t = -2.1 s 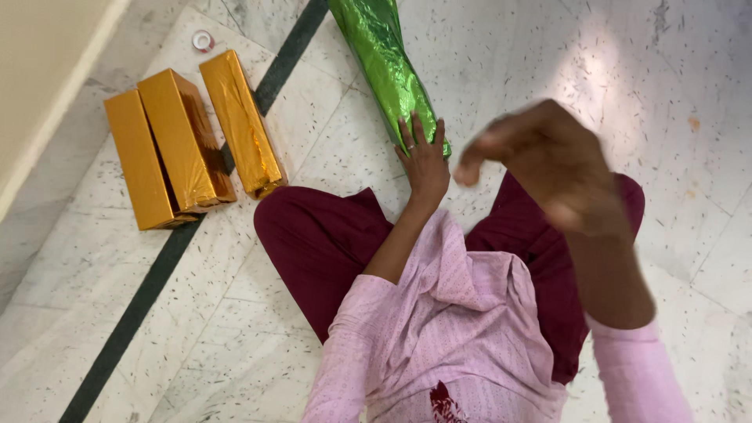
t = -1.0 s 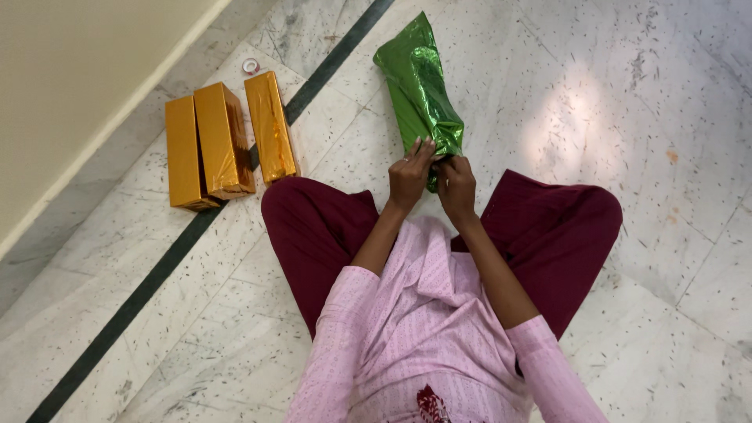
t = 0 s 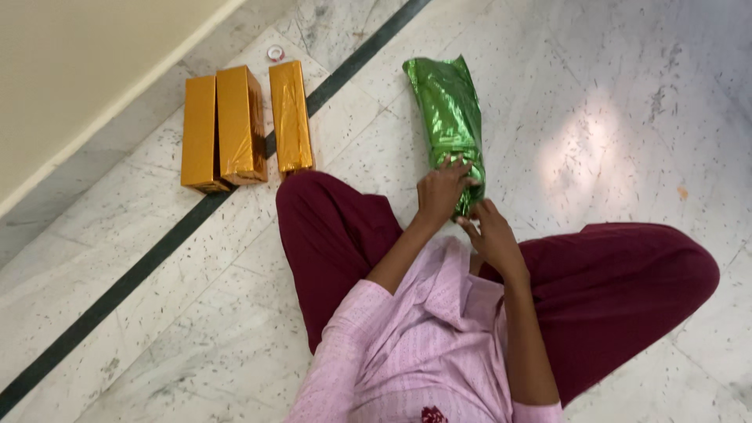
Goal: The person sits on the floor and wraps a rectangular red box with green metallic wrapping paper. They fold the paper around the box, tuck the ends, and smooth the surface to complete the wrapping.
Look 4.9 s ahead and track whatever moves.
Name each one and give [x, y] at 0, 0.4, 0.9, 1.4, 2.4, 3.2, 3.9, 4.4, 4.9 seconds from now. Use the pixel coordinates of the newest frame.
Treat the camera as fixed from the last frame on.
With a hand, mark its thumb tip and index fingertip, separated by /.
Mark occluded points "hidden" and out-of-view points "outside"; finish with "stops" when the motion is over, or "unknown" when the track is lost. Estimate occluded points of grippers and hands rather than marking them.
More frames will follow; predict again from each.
green and silver metallic wrapping paper: [449, 123] [441, 98] [444, 114] [444, 114] [447, 113] [421, 106] [494, 123] [475, 130] [469, 113]
left hand: [468, 179]/[466, 165] [449, 202]/[444, 156] [445, 205]/[412, 209] [489, 227]/[470, 247] [454, 199]/[459, 161] [387, 152]/[393, 138] [446, 170]/[441, 157] [392, 149]/[395, 146] [364, 155]/[368, 159]
right hand: [461, 219]/[471, 219] [477, 214]/[484, 215] [422, 252]/[415, 235] [466, 257]/[467, 252] [466, 202]/[460, 209] [574, 180]/[579, 176] [484, 186]/[487, 182] [544, 178]/[547, 177] [536, 176]/[541, 176]

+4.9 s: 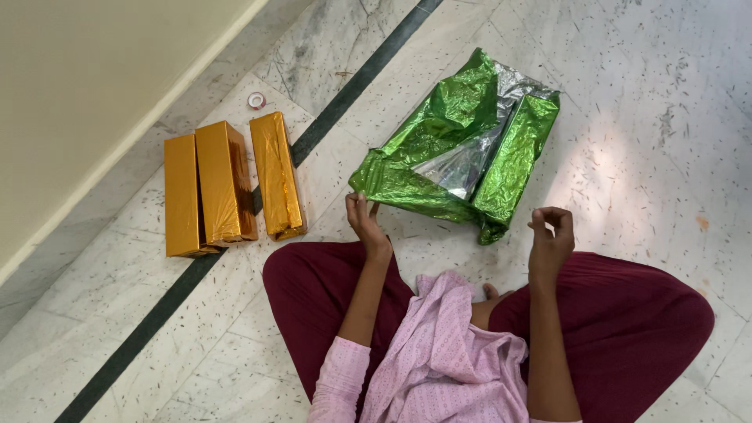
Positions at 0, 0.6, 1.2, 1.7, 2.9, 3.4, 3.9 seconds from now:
green and silver metallic wrapping paper: [464, 147] [440, 141] [425, 155] [412, 155] [436, 172] [446, 185] [449, 188]
red and white Milton box: hidden [508, 134] [534, 157] [513, 161] [486, 164] [643, 150] [455, 178]
left hand: [361, 195]/[366, 198] [338, 201]/[340, 198] [281, 213]/[284, 208] [447, 233]/[441, 195] [455, 262]/[427, 206] [466, 275]/[460, 221] [458, 307]/[456, 267]
right hand: [536, 210]/[541, 209] [539, 210]/[543, 207] [587, 233]/[610, 225] [492, 219]/[497, 204] [472, 214]/[503, 185] [596, 188]/[657, 181] [448, 222]/[479, 194]

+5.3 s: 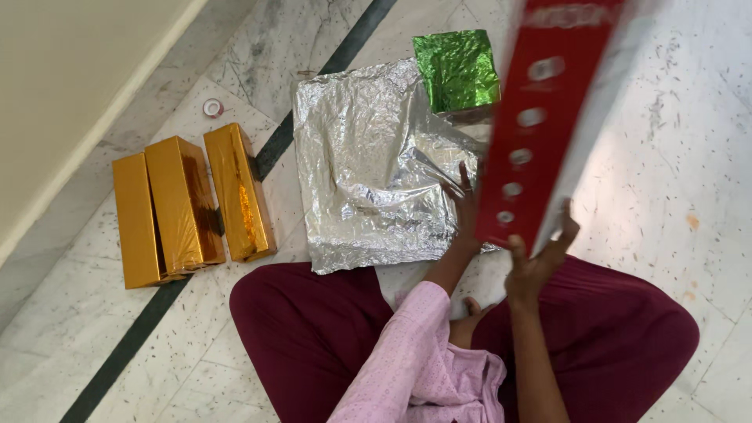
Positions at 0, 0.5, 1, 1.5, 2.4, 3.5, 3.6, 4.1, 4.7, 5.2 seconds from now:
green and silver metallic wrapping paper: [399, 159] [421, 143] [487, 129] [493, 141] [465, 145] [474, 132] [476, 125] [425, 131] [447, 131] [442, 138]
red and white Milton box: [552, 118] [419, 181] [531, 138] [439, 146] [497, 135] [425, 137] [431, 133] [399, 146] stops
left hand: [516, 217]/[505, 182] [485, 274]/[484, 242] [426, 241]/[419, 209] [429, 260]/[421, 227] [417, 245]/[398, 207] [423, 244]/[401, 213] [423, 244]/[401, 215] [426, 245]/[402, 215] [425, 246]/[403, 219] [411, 236]/[391, 204]
right hand: [508, 236]/[564, 206] [439, 228]/[457, 189] [521, 188]/[563, 163] [452, 206]/[480, 177] [478, 194]/[527, 169] [437, 192]/[469, 176] [444, 191]/[474, 176] [423, 217]/[431, 196] [456, 191]/[472, 170] [406, 214]/[420, 179]

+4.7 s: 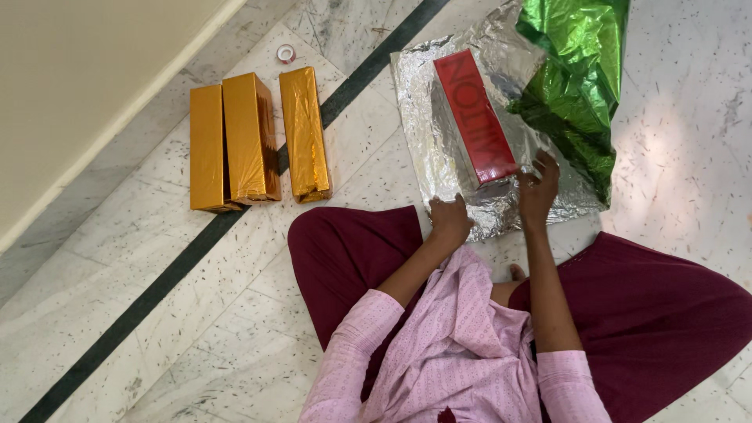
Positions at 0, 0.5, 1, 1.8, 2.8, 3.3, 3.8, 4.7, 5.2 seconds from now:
green and silver metallic wrapping paper: [517, 112] [510, 119] [529, 121] [495, 111] [469, 114] [486, 89] [482, 99] [476, 113] [476, 113]
red and white Milton box: [474, 118] [473, 117] [621, 112] [540, 128] [458, 163] [473, 140] stops
left hand: [475, 224]/[455, 196] [461, 213]/[446, 179] [461, 212]/[444, 180] [462, 215]/[440, 177] [492, 242]/[494, 212] [503, 254]/[519, 230] [470, 206]/[464, 195] [465, 272]/[439, 262] [428, 240]/[419, 238]
right hand: [520, 169]/[539, 151] [469, 185]/[491, 150] [567, 165]/[617, 151] [521, 173]/[550, 140] [500, 210]/[503, 171] [507, 189]/[508, 148] [534, 201]/[544, 176] [537, 211]/[549, 208] [543, 316]/[545, 306]

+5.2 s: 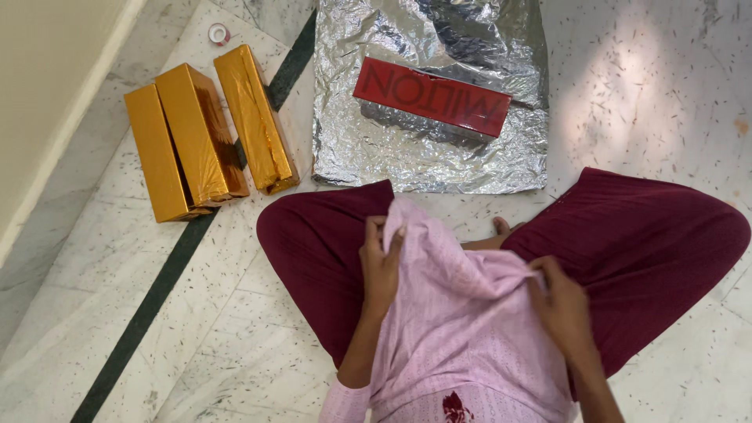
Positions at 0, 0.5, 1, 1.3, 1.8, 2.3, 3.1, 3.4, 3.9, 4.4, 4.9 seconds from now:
red and white Milton box: [431, 98] [431, 98] [431, 98] [431, 98] [431, 98] [452, 86] [414, 144] [431, 142] [441, 136] [443, 136] [444, 131]
left hand: [402, 228]/[394, 226] [377, 309]/[377, 300] [476, 214]/[462, 193] [482, 236]/[489, 230] [421, 152]/[384, 128] [425, 150]/[374, 121] [498, 215]/[503, 181] [501, 218]/[519, 193] [497, 214]/[511, 191] [455, 197]/[454, 170] [456, 187]/[456, 167]
right hand: [533, 280]/[534, 269] [689, 278]/[703, 265] [484, 183]/[481, 164] [490, 175]/[497, 145] [517, 148]/[533, 115] [499, 132]/[512, 78] [461, 163]/[453, 121] [480, 167]/[464, 122] [506, 162]/[533, 103] [490, 169]/[518, 114] [499, 153]/[500, 112]

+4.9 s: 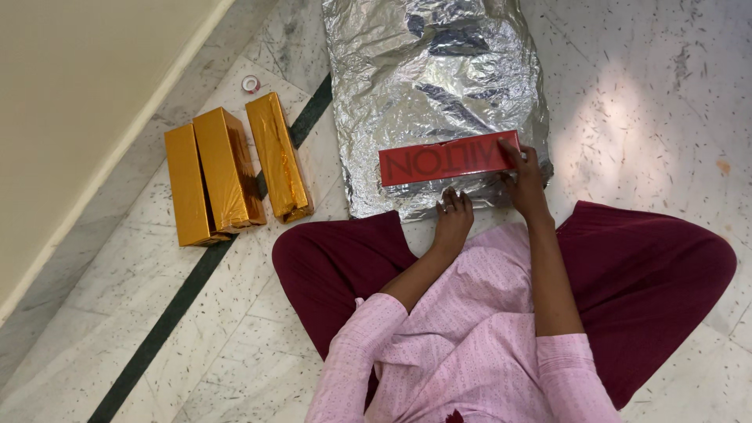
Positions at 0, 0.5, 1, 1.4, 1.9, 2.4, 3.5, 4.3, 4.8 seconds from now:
left hand: [459, 211]/[459, 192] [452, 208]/[458, 193] [455, 201]/[456, 188] [399, 203]/[392, 191] [343, 189]/[335, 176] [453, 186]/[457, 170] [459, 191]/[457, 173] [447, 195]/[448, 199] [447, 195]/[446, 201]
right hand: [501, 178]/[501, 141] [493, 181]/[491, 150] [468, 193]/[461, 178] [468, 187]/[464, 180] [464, 189]/[462, 178] [468, 192]/[463, 178] [465, 191]/[470, 169] [464, 176]/[466, 147] [469, 179]/[465, 150]

